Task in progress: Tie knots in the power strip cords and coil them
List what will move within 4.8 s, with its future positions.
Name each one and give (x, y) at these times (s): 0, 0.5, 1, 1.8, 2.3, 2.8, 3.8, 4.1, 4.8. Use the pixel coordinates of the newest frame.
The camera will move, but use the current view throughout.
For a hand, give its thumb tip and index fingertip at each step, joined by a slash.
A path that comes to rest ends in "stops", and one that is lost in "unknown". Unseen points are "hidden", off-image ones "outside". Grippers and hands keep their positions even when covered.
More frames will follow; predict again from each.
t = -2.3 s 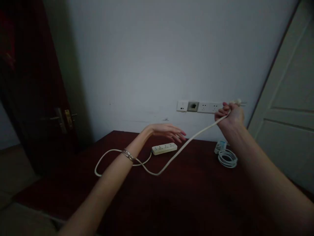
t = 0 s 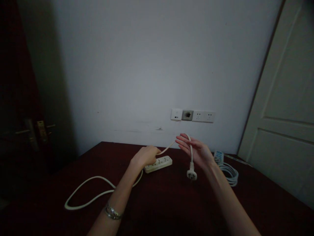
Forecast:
cream-white power strip with cord and plug: (159, 164) (176, 163) (157, 164) (157, 164) (158, 164) (158, 164) (153, 163) (158, 162) (159, 165)
left hand: (155, 158)/(162, 157) (175, 163)/(175, 164) (165, 158)/(167, 151) (168, 142)/(164, 148) (165, 146)/(168, 148) (160, 146)/(158, 152) (171, 170)/(171, 171) (183, 178)/(178, 179) (173, 156)/(169, 153)
right hand: (187, 142)/(183, 136) (174, 153)/(166, 148) (168, 153)/(166, 161) (171, 144)/(172, 152) (174, 142)/(178, 152) (183, 140)/(188, 147) (190, 140)/(195, 145) (180, 144)/(183, 150) (172, 150)/(174, 162)

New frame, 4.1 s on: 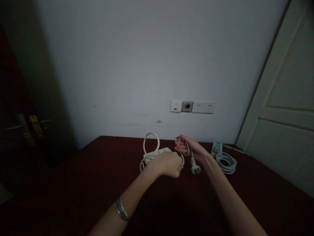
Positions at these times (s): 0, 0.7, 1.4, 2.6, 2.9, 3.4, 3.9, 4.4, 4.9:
cream-white power strip with cord and plug: (156, 154) (157, 157) (158, 157) (157, 157) (156, 157) (156, 157) (156, 157) (165, 158) (156, 162)
left hand: (182, 168)/(177, 169) (172, 147)/(167, 144) (167, 153)/(167, 150) (144, 138)/(146, 133) (141, 141)/(146, 138) (142, 161)/(147, 161) (147, 147)/(151, 141) (182, 141)/(180, 136) (178, 140)/(179, 138)
right hand: (179, 136)/(181, 141) (170, 142)/(172, 153) (193, 125)/(195, 134) (212, 126)/(217, 130) (220, 128)/(227, 131) (209, 126)/(214, 130) (202, 123)/(206, 130) (191, 125)/(199, 138) (195, 122)/(200, 136)

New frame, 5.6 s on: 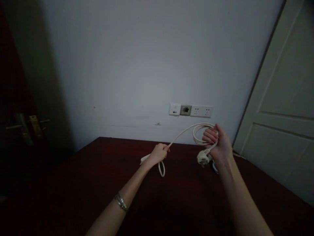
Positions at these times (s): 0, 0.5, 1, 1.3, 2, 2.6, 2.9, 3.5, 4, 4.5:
cream-white power strip with cord and plug: (146, 159) (156, 158) (178, 162) (157, 162) (157, 161) (155, 162) (155, 161) (162, 164) (162, 164) (160, 163)
left hand: (169, 146)/(170, 153) (182, 173)/(180, 180) (180, 161)/(177, 163) (173, 151)/(165, 148) (168, 152)/(170, 148) (168, 146)/(165, 147) (169, 142)/(166, 146) (170, 137)/(167, 144) (172, 136)/(166, 146) (171, 142)/(169, 140)
right hand: (214, 125)/(219, 134) (181, 138)/(182, 142) (177, 152)/(175, 153) (177, 152)/(174, 155) (180, 146)/(177, 151) (177, 143)/(176, 148) (171, 142)/(175, 149) (173, 135)/(177, 145) (173, 136)/(177, 146) (177, 135)/(181, 145)

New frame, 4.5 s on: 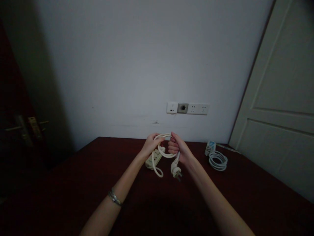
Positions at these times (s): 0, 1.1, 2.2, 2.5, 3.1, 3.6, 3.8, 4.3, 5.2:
cream-white power strip with cord and plug: (155, 159) (155, 157) (153, 155) (157, 155) (153, 154) (157, 150) (174, 158) (162, 156) (161, 154)
left hand: (165, 139)/(164, 137) (153, 146)/(155, 149) (164, 157)/(166, 162) (155, 155)/(157, 156) (167, 167)/(166, 170) (174, 166)/(172, 169) (176, 160)/(173, 163) (173, 147)/(171, 145) (170, 138)/(173, 142)
right hand: (171, 132)/(175, 142) (187, 129)/(192, 135) (189, 131)/(194, 134) (190, 130)/(196, 134) (184, 132)/(190, 141) (173, 139)/(176, 149) (170, 142)/(172, 150) (166, 144)/(170, 155) (176, 135)/(175, 144)

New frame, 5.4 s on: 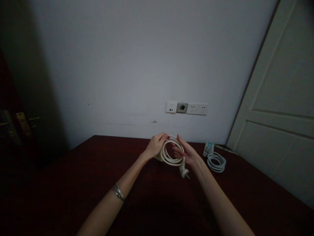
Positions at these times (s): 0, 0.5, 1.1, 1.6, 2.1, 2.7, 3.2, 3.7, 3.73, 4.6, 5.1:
cream-white power strip with cord and plug: (160, 157) (154, 158) (151, 181) (146, 178) (152, 176) (152, 176) (150, 176) (152, 176) (152, 176) (150, 177) (149, 177)
left hand: (168, 135)/(170, 140) (161, 131)/(161, 136) (164, 131)/(167, 122) (165, 128)/(166, 137) (161, 124)/(162, 136) (158, 123)/(156, 137) (156, 122)/(156, 135) (157, 124)/(157, 135) (157, 124)/(159, 135) (159, 123)/(156, 136) (158, 124)/(155, 136)
right hand: (177, 135)/(174, 147) (176, 134)/(180, 142) (181, 125)/(182, 138) (177, 124)/(178, 137) (170, 126)/(171, 139) (172, 126)/(167, 136) (163, 138)/(161, 133) (167, 130)/(164, 134) (167, 130)/(165, 135) (165, 131)/(165, 141) (175, 140)/(171, 147)

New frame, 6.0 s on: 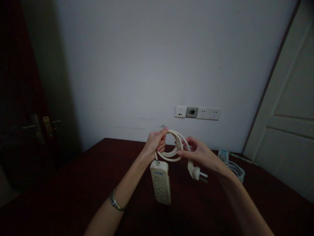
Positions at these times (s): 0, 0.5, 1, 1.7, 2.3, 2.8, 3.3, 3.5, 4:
right hand: (177, 152)/(181, 148) (179, 147)/(186, 146) (175, 147)/(182, 148) (172, 149)/(180, 147) (190, 153)/(183, 154) (183, 155)/(183, 150) (179, 146)/(184, 143) (179, 145)/(183, 143) (176, 145)/(179, 137)

